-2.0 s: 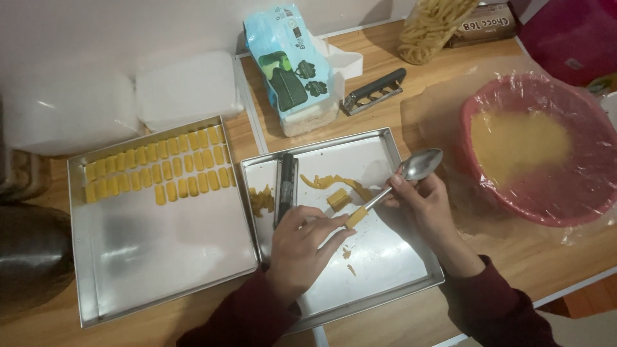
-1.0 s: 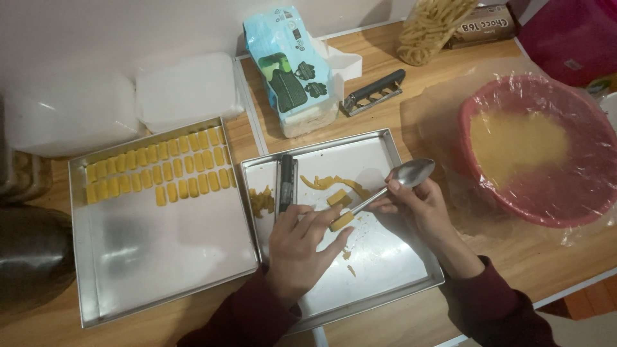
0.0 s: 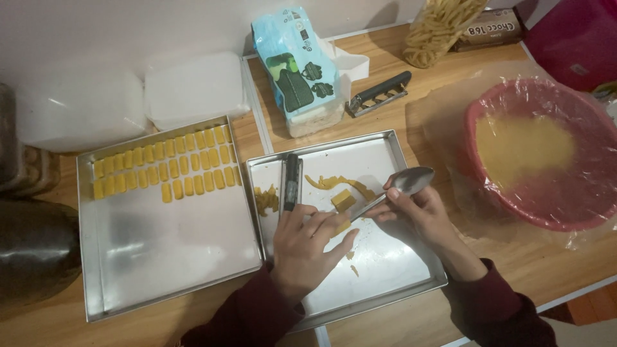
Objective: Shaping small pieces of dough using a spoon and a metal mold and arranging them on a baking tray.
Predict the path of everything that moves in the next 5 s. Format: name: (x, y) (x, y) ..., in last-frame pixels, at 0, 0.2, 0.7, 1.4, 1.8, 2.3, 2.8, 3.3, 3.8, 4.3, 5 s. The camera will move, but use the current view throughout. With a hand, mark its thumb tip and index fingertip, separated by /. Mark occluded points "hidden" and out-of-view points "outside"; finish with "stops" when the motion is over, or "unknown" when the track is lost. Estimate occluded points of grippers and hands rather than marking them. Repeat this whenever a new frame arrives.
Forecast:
metal spoon: (390, 192) (396, 188) (407, 182) (398, 189) (395, 191) (392, 193) (396, 187) (395, 191) (388, 198) (393, 193) (401, 188)
small yellow dough bar: (342, 227) (345, 225) (356, 217) (345, 222) (343, 225) (341, 227) (349, 224) (350, 228) (343, 236) (344, 228) (345, 223)
left hand: (357, 227)/(347, 212) (351, 226)/(348, 212) (352, 226)/(346, 210) (352, 222)/(347, 216) (353, 224)/(348, 216) (359, 228)/(345, 209) (367, 233)/(364, 214) (357, 226)/(352, 207) (359, 230)/(349, 219) (355, 227)/(347, 214) (351, 227)/(345, 212)
right hand: (389, 194)/(382, 191) (394, 190)/(388, 189) (406, 181)/(401, 181) (396, 192)/(389, 188) (393, 196)/(386, 193) (390, 196)/(383, 193) (397, 186)/(389, 184) (393, 191)/(386, 187) (388, 198)/(380, 192) (393, 194)/(384, 188) (401, 189)/(392, 180)

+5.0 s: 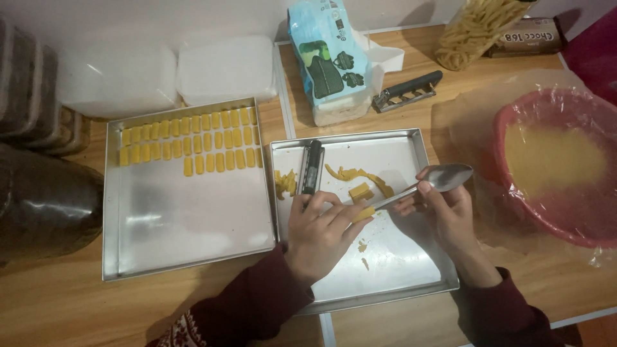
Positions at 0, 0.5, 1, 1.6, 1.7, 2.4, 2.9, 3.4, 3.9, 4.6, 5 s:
metal spoon: (423, 186) (431, 182) (433, 190) (411, 201) (411, 201) (418, 194) (418, 195) (398, 216) (396, 216) (419, 187) (419, 189)
small yellow dough bar: (363, 214) (372, 209) (394, 237) (384, 258) (383, 257) (383, 243) (381, 244) (387, 278) (384, 278) (367, 216) (364, 214)
left hand: (370, 219)/(366, 202) (373, 221)/(365, 199) (383, 269)/(393, 207) (384, 279)/(395, 244) (384, 278)/(395, 246) (383, 265)/(392, 227) (382, 265)/(394, 227) (380, 299)/(401, 268) (379, 294)/(394, 268) (372, 231)/(373, 208) (369, 224)/(370, 205)
right hand: (424, 186)/(415, 178) (434, 181)/(425, 174) (435, 180)/(427, 178) (409, 197)/(397, 194) (409, 197)/(396, 193) (418, 188)/(407, 184) (417, 188)/(405, 185) (394, 215)/(382, 208) (393, 214)/(380, 206) (419, 186)/(413, 177) (416, 185)/(412, 181)

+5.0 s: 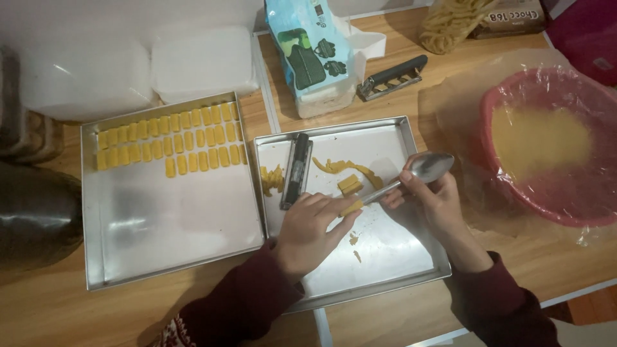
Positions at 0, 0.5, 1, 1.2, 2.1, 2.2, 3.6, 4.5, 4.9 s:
metal spoon: (407, 178) (406, 181) (412, 179) (414, 178) (415, 175) (415, 175) (422, 175) stops
small yellow dough bar: (352, 207) (350, 210) (353, 206) (354, 204) (358, 201) (358, 201) (316, 190) hidden hidden
left hand: (357, 217)/(358, 198) (358, 217)/(361, 196) (360, 216)/(354, 192) (362, 219)/(354, 188) (358, 215)/(357, 193) (358, 215)/(355, 190) (325, 198)/(323, 177) (145, 171)/(142, 164) (146, 170)/(146, 168)
right hand: (404, 175)/(399, 171) (405, 176)/(401, 172) (413, 175)/(408, 172) (414, 173)/(408, 171) (417, 170)/(412, 169) (417, 169)/(412, 168) (423, 169)/(429, 167) stops

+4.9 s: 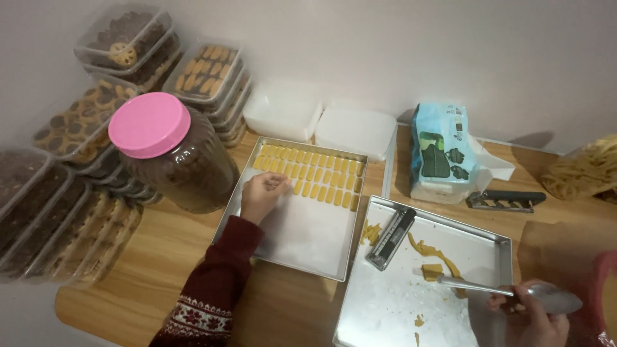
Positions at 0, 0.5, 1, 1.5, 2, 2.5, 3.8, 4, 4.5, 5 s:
metal spoon: (516, 293) (514, 295) (515, 294) (514, 294) (514, 295) (523, 291) (526, 279) (522, 273) (516, 264) (518, 267)
left hand: (289, 182)/(286, 181) (288, 179)/(285, 183) (289, 180)/(286, 182) (289, 181)/(287, 181) (287, 182)/(288, 181) (297, 176)/(295, 166) (438, 281)/(444, 263) (439, 278)/(448, 260) (417, 283)/(436, 270) (423, 278)/(429, 269)
right hand: (517, 288)/(520, 289) (516, 288)/(515, 289) (517, 287)/(517, 289) (518, 288)/(519, 290) (516, 289)/(519, 290) (527, 289)/(526, 283) (517, 277)/(512, 271) (513, 270)/(506, 265) (511, 263)/(498, 262) (514, 267)/(500, 267)

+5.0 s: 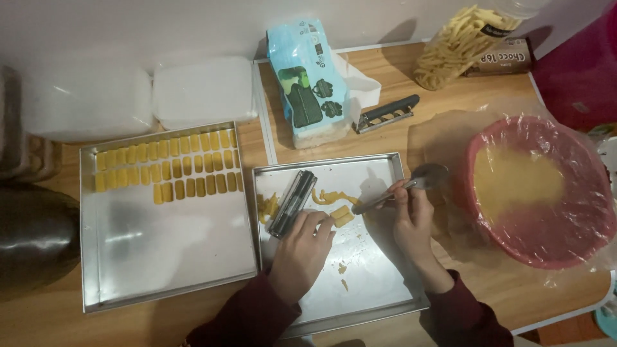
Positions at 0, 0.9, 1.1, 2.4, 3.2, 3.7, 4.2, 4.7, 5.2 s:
left hand: (330, 232)/(332, 221) (335, 232)/(335, 226) (336, 232)/(336, 227) outside (522, 281)/(506, 238) (333, 244)/(331, 223) (333, 235)/(334, 224) stops

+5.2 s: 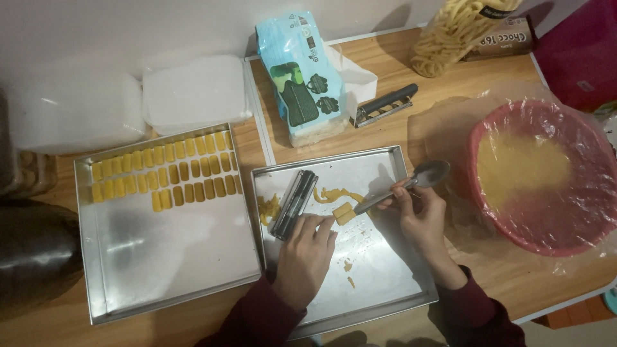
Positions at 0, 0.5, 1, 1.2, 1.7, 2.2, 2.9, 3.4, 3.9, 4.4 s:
metal spoon: (406, 185) (406, 184) (399, 185) (400, 185) (391, 189) (386, 196) (386, 204) (390, 197) (391, 197) (387, 203)
small yellow dough bar: (346, 218) (346, 218) (345, 219) (345, 218) (342, 223) (337, 230) (335, 235) (341, 232) stops
left hand: (334, 229)/(333, 218) (333, 229)/(333, 218) (333, 230)/(332, 218) (333, 229)/(333, 218) (344, 235)/(340, 218) (343, 227)/(340, 232) (340, 228)/(339, 235) (350, 236)/(338, 227) (348, 235)/(341, 226) (343, 237)/(341, 232)
right hand: (397, 185)/(387, 194) (396, 186)/(388, 194) (389, 188)/(383, 199) (389, 188)/(382, 196) (380, 196)/(373, 196) (372, 206)/(366, 207) (369, 214)/(368, 209) (375, 207)/(371, 206) (377, 209)/(373, 205) (374, 213)/(371, 209)

